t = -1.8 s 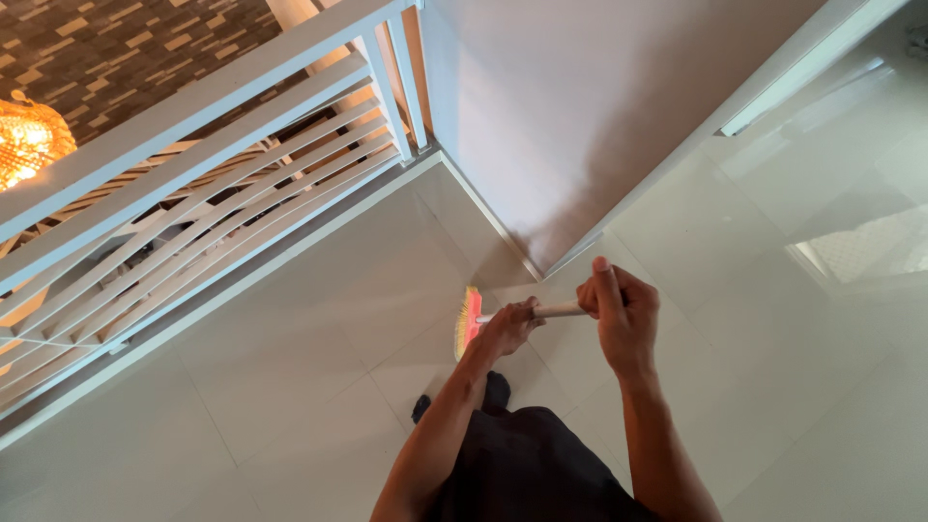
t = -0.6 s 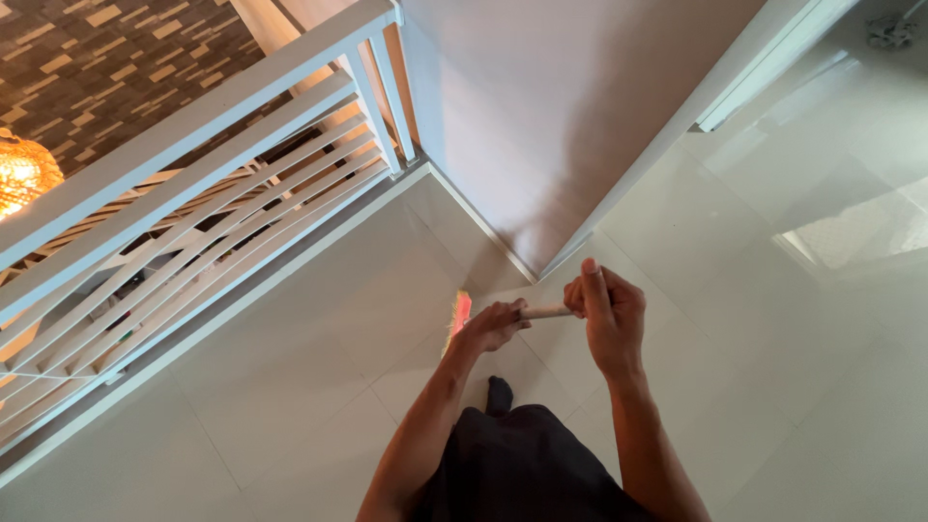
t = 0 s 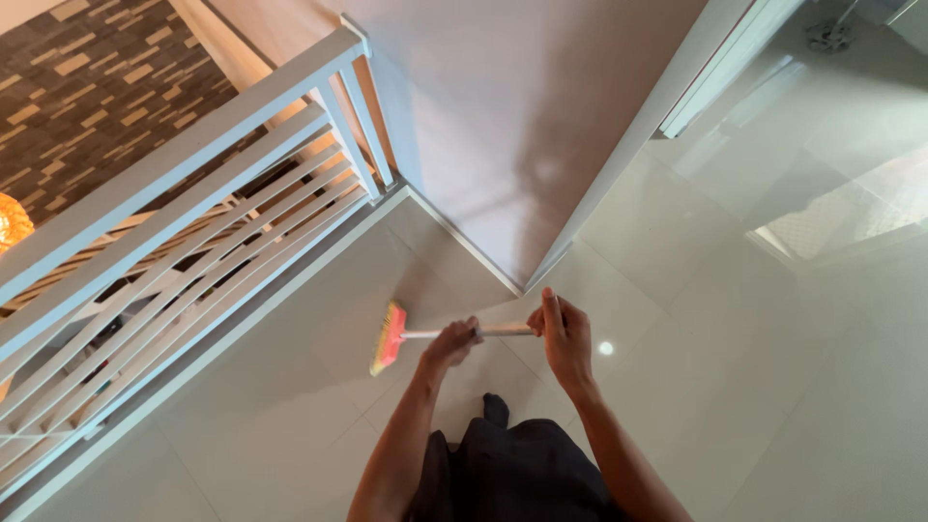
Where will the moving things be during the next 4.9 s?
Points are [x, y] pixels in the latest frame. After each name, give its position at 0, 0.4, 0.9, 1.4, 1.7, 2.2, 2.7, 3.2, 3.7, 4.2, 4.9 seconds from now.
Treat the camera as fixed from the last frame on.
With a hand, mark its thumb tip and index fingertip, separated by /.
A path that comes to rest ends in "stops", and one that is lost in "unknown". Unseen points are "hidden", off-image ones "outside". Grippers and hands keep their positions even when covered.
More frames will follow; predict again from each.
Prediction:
broom with pink head and yellow bristles: [458, 334] [515, 334] [453, 330] [506, 327] [507, 320] [435, 324] [396, 328] [304, 381] [314, 421] [351, 399] [283, 430]
left hand: [484, 338]/[477, 328] [539, 341]/[527, 334] [480, 336]/[470, 333] [530, 337]/[519, 333] [534, 331]/[522, 325] [468, 329]/[469, 325] [425, 318]/[419, 330] [316, 370]/[310, 398] [284, 464]/[266, 477] [308, 440]/[309, 447] [223, 484]/[217, 508]
right hand: [549, 288]/[541, 328] [595, 281]/[590, 328] [562, 285]/[555, 322] [583, 284]/[584, 326] [622, 271]/[614, 320] [493, 299]/[492, 331] [422, 359]/[406, 288] [363, 402]/[334, 338] [333, 410]/[345, 407] [346, 394]/[366, 393] [304, 419]/[317, 416]

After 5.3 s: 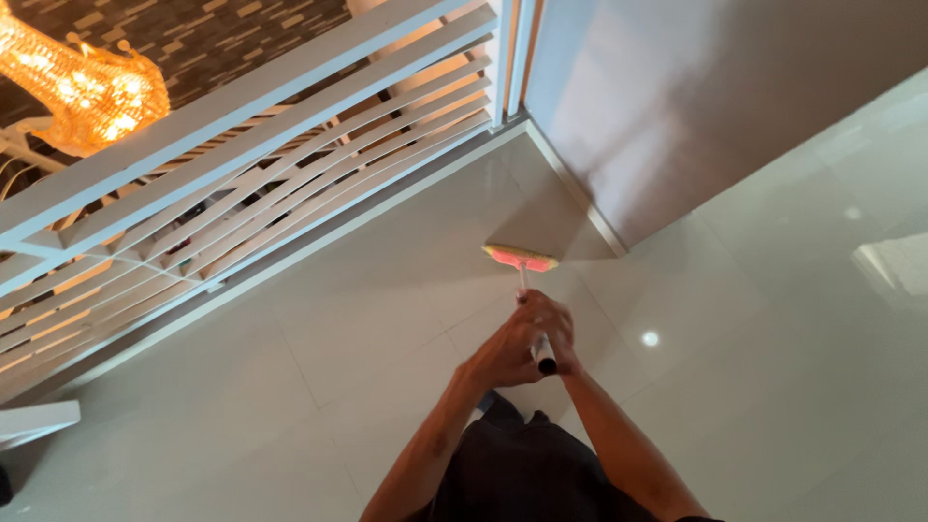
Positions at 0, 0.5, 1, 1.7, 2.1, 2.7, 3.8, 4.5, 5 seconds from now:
broom with pink head and yellow bristles: [531, 307] [590, 329] [669, 398] [607, 412] [685, 441] [598, 414] [608, 421] [677, 455] [578, 420]
left hand: [568, 366]/[568, 336] [595, 340]/[600, 329] [668, 406]/[657, 389] [604, 409]/[598, 393] [673, 438]/[661, 425] [591, 409]/[580, 395] [601, 414]/[591, 402] [662, 441]/[651, 423] [575, 406]/[567, 399]
right hand: [531, 313]/[529, 294] [639, 340]/[626, 368] [737, 397]/[734, 436] [726, 439]/[701, 460] [803, 464]/[769, 495] [753, 450]/[721, 482] [771, 458]/[742, 490] [889, 521]/outside [730, 465]/[697, 489]

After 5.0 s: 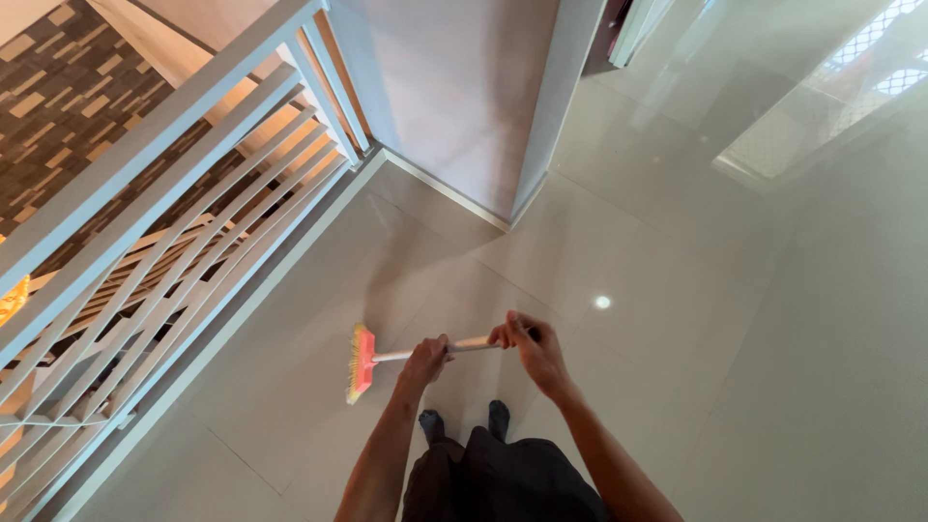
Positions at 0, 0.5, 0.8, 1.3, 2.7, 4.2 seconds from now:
broom with pink head and yellow bristles: [434, 349] [506, 340] [490, 335] [473, 352] [540, 318] [471, 202]
left hand: [455, 350]/[447, 347] [528, 347]/[519, 339] [512, 345]/[504, 334] [497, 354]/[488, 346] [552, 325]/[551, 321] [485, 234]/[487, 230]
right hand: [512, 311]/[506, 345] [588, 292]/[583, 329] [582, 289]/[580, 329] [562, 311]/[550, 341] [644, 279]/[627, 321] [554, 170]/[539, 198]

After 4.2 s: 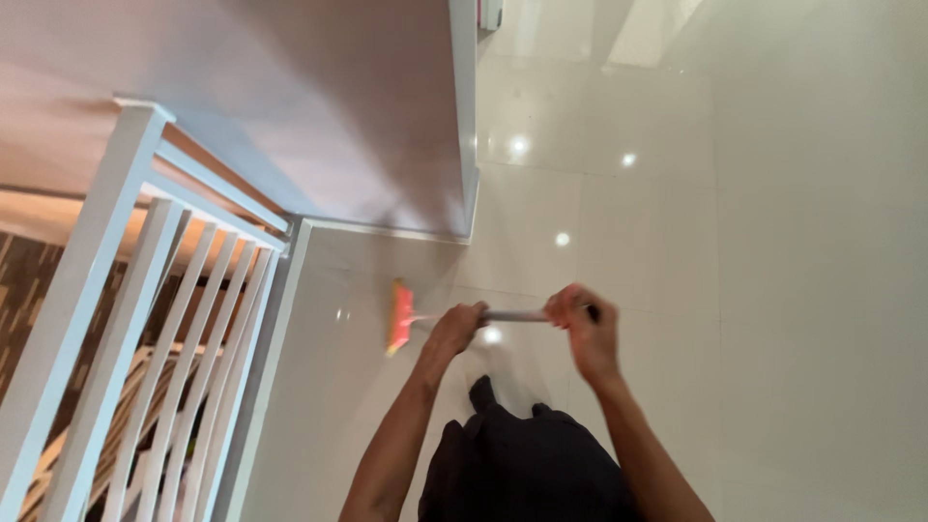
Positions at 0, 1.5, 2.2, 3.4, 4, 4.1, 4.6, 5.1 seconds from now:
broom with pink head and yellow bristles: [470, 316] [572, 237] [592, 206] [601, 185] [655, 165] [637, 166] [697, 176] [682, 183]
left hand: [486, 319]/[485, 311] [573, 263]/[572, 259] [585, 234]/[584, 234] [603, 214]/[604, 210] [652, 202]/[652, 200] [633, 199]/[635, 197] [694, 211]/[694, 209] [670, 217]/[668, 212]
right hand: [571, 286]/[567, 320] [696, 199]/[675, 235] [722, 162]/[709, 199] [730, 114]/[706, 160] [809, 81]/[774, 135] [789, 95]/[754, 142] [836, 113]/[807, 158] [833, 130]/[808, 172]

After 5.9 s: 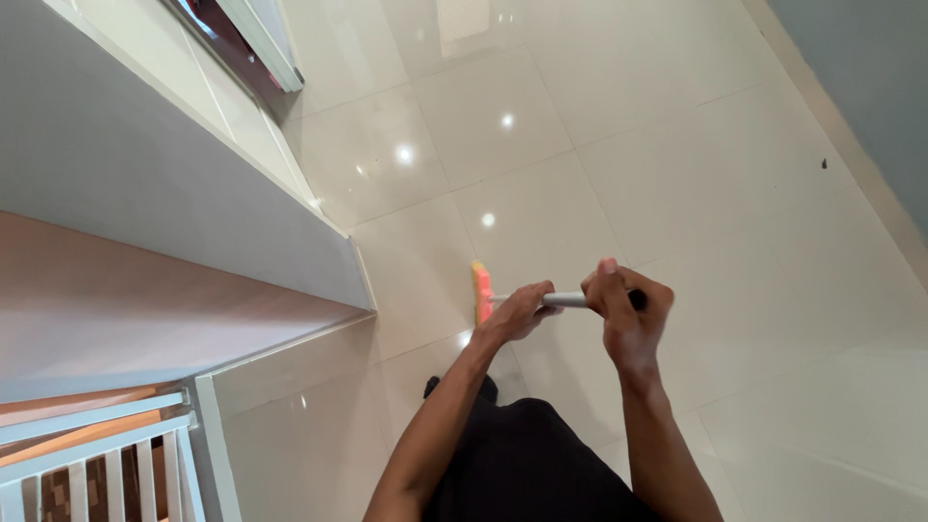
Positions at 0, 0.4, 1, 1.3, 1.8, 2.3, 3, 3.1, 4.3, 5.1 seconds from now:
broom with pink head and yellow bristles: [534, 300] [457, 324] [494, 311] [443, 321] [475, 325] [457, 324] [495, 332] [488, 333] [431, 348] [425, 348]
left hand: [560, 307]/[548, 304] [489, 325]/[477, 322] [529, 309]/[516, 304] [477, 316]/[465, 311] [509, 320]/[497, 316] [491, 319]/[481, 316] [526, 325]/[518, 323] [522, 326]/[513, 323] [473, 343]/[472, 329] [466, 354]/[467, 343]
right hand: [610, 259]/[612, 312] [522, 274]/[537, 319] [565, 247]/[573, 298] [516, 244]/[524, 293] [537, 257]/[548, 305] [524, 248]/[536, 298] [537, 283]/[552, 330] [538, 283]/[551, 332] [488, 295]/[506, 347] [453, 321]/[461, 368]

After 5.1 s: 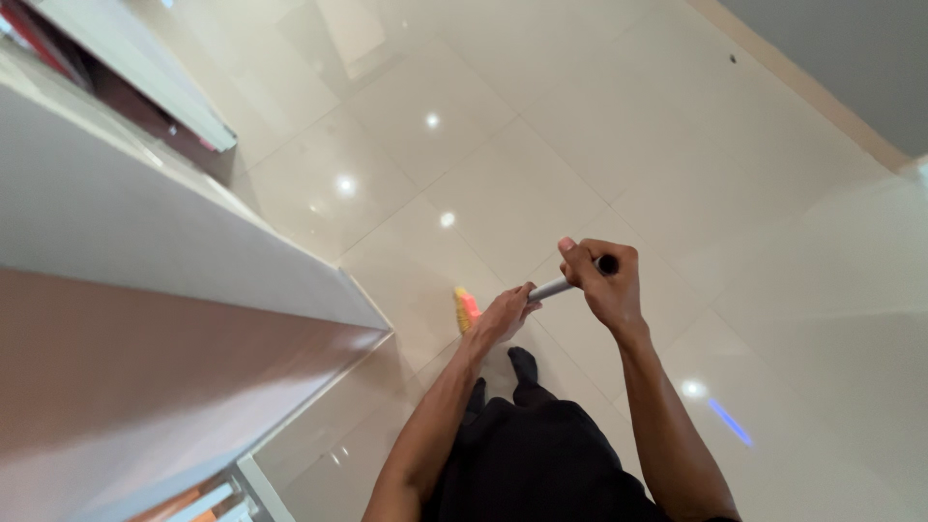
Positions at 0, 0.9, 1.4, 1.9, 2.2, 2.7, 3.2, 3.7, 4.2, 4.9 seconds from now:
broom with pink head and yellow bristles: [516, 300] [650, 390] outside [697, 474] [720, 439] [758, 507] [816, 438] [868, 474] [824, 405] outside
left hand: [540, 303]/[535, 294] [670, 416]/[663, 409] [791, 518]/outside [758, 477]/[741, 491] [818, 479]/[796, 485] [769, 478]/[752, 490] [901, 458]/[881, 460] [913, 444]/[906, 456] [892, 394]/[880, 408] outside
right hand: [565, 243]/[588, 282] [628, 382]/[634, 364] [683, 492]/[682, 482] [651, 443]/[646, 438] [659, 412]/[662, 411] [706, 466]/[704, 468] [743, 412]/[747, 412] [799, 449]/[795, 442] [760, 393]/[755, 387] [857, 455]/[860, 457]

